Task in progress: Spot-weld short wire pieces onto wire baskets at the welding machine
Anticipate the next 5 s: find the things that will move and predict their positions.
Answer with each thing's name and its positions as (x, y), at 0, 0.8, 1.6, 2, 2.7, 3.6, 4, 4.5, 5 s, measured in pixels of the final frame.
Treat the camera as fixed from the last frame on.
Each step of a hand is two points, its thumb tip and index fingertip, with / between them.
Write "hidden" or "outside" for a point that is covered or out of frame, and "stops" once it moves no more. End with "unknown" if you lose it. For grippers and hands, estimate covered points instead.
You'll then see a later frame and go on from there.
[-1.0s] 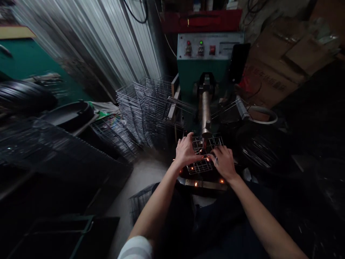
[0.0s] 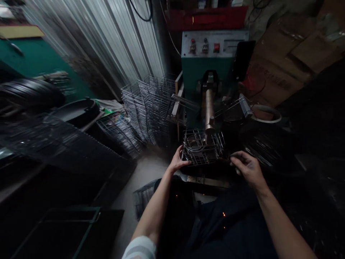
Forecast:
wire basket: (203, 147) (202, 163) (210, 165) (212, 161) (209, 155) (205, 147) (205, 144) (204, 144) (205, 137)
short wire piece: (230, 159) (206, 175) hidden hidden hidden hidden hidden hidden hidden
left hand: (191, 164)/(184, 146) (190, 170)/(186, 143) (201, 174)/(198, 141) (204, 170)/(201, 139) (205, 162)/(201, 133) (201, 147)/(197, 120) (201, 146)/(198, 121) (191, 130)/(192, 130) (188, 130)/(187, 125)
right hand: (232, 159)/(231, 158) (216, 185)/(208, 180) (211, 172)/(207, 171) (216, 169)/(208, 164) (214, 160)/(209, 157) (213, 144)/(214, 144) (212, 143)/(213, 145) (217, 126)/(216, 127) (220, 123)/(223, 125)

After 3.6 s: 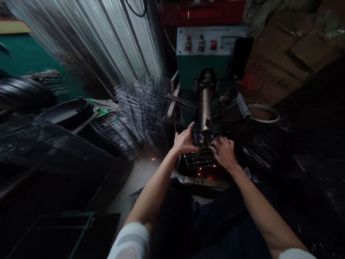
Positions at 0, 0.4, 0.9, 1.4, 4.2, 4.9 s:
wire basket: (202, 149) (202, 147) (201, 146) (202, 139) hidden hidden
wire basket: hidden hidden hidden hidden (211, 215) (213, 203)
left hand: (198, 149)/(194, 121) (198, 148)/(195, 122) (188, 131)/(189, 132) (184, 131)/(183, 127) (164, 112)/(163, 107) (168, 99)/(166, 96)
right hand: (211, 146)/(211, 146) (210, 145)/(211, 147) (215, 127)/(214, 128) (217, 123)/(220, 126) (245, 229)/(244, 232) (239, 179)/(241, 181)

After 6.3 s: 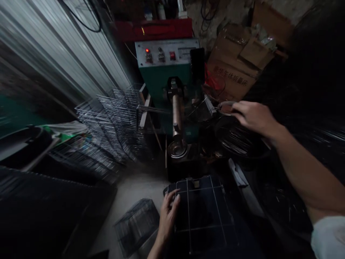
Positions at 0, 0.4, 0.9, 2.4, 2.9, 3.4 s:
wire basket: (204, 214) (207, 221) (208, 221) (206, 224) (210, 234) (211, 221)
long bent wire: (208, 112) (194, 236) (193, 225) hidden hidden hidden
left hand: (182, 195)/(181, 190) (171, 207)/(174, 195) (180, 214)/(177, 200) outside/(178, 209) (149, 254)/(145, 221) (179, 222)/(171, 194)
right hand: (233, 112)/(230, 110) (242, 185)/(237, 168) (231, 203)/(225, 187) (244, 258)/(231, 204) (248, 228)/(237, 191) (239, 213)/(236, 188)

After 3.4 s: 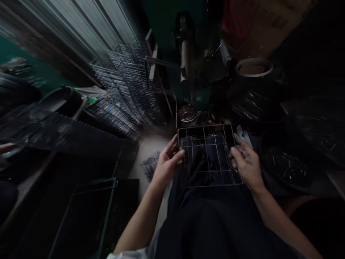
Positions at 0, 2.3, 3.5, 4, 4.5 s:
wire basket: (208, 156) hidden (191, 151) (186, 144) (208, 162)
right hand: (233, 148)/(235, 133) (254, 102)/(260, 99) unknown

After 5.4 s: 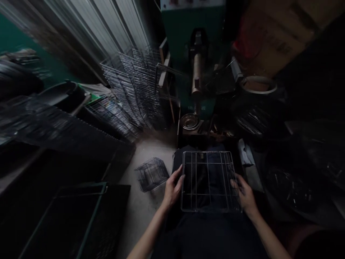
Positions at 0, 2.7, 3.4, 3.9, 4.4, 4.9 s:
wire basket: (209, 181) hidden hidden (215, 153) (201, 151) (187, 137)
bunch of short wire pieces: hidden hidden (334, 170) (326, 154) (244, 160) (208, 141)
right hand: (232, 181)/(230, 174) (334, 167)/(336, 168) (327, 167)/(327, 170) (315, 154)/(316, 159) (244, 163)/(236, 161) (208, 143)/(201, 135)

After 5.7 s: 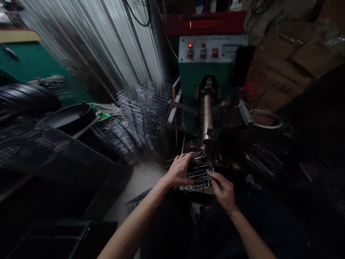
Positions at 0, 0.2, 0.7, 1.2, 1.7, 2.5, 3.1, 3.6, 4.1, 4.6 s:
wire basket: (193, 173) (192, 172) (193, 174) (194, 170) (193, 166) (194, 159) (192, 157) (207, 177) (221, 176) (223, 177)
bunch of short wire pieces: (215, 180) (214, 179) (216, 179) (215, 173) (214, 168) (216, 160) (232, 184) (214, 190) hidden hidden
left hand: (194, 182)/(196, 159) (194, 180)/(196, 156) (196, 178)/(195, 154) (195, 173)/(195, 151) (195, 167)/(195, 147) (196, 159)/(195, 141) (179, 170)/(171, 149) (192, 189)/(186, 159) (210, 185)/(204, 155) (211, 184)/(205, 156)
right hand: (211, 180)/(207, 174) (210, 177)/(206, 171) (210, 175)/(206, 170) (210, 170)/(206, 165) (209, 164)/(206, 161) (209, 156)/(209, 158) (231, 182)/(234, 182) (213, 192)/(209, 189) (213, 183)/(203, 176) (217, 184)/(205, 178)

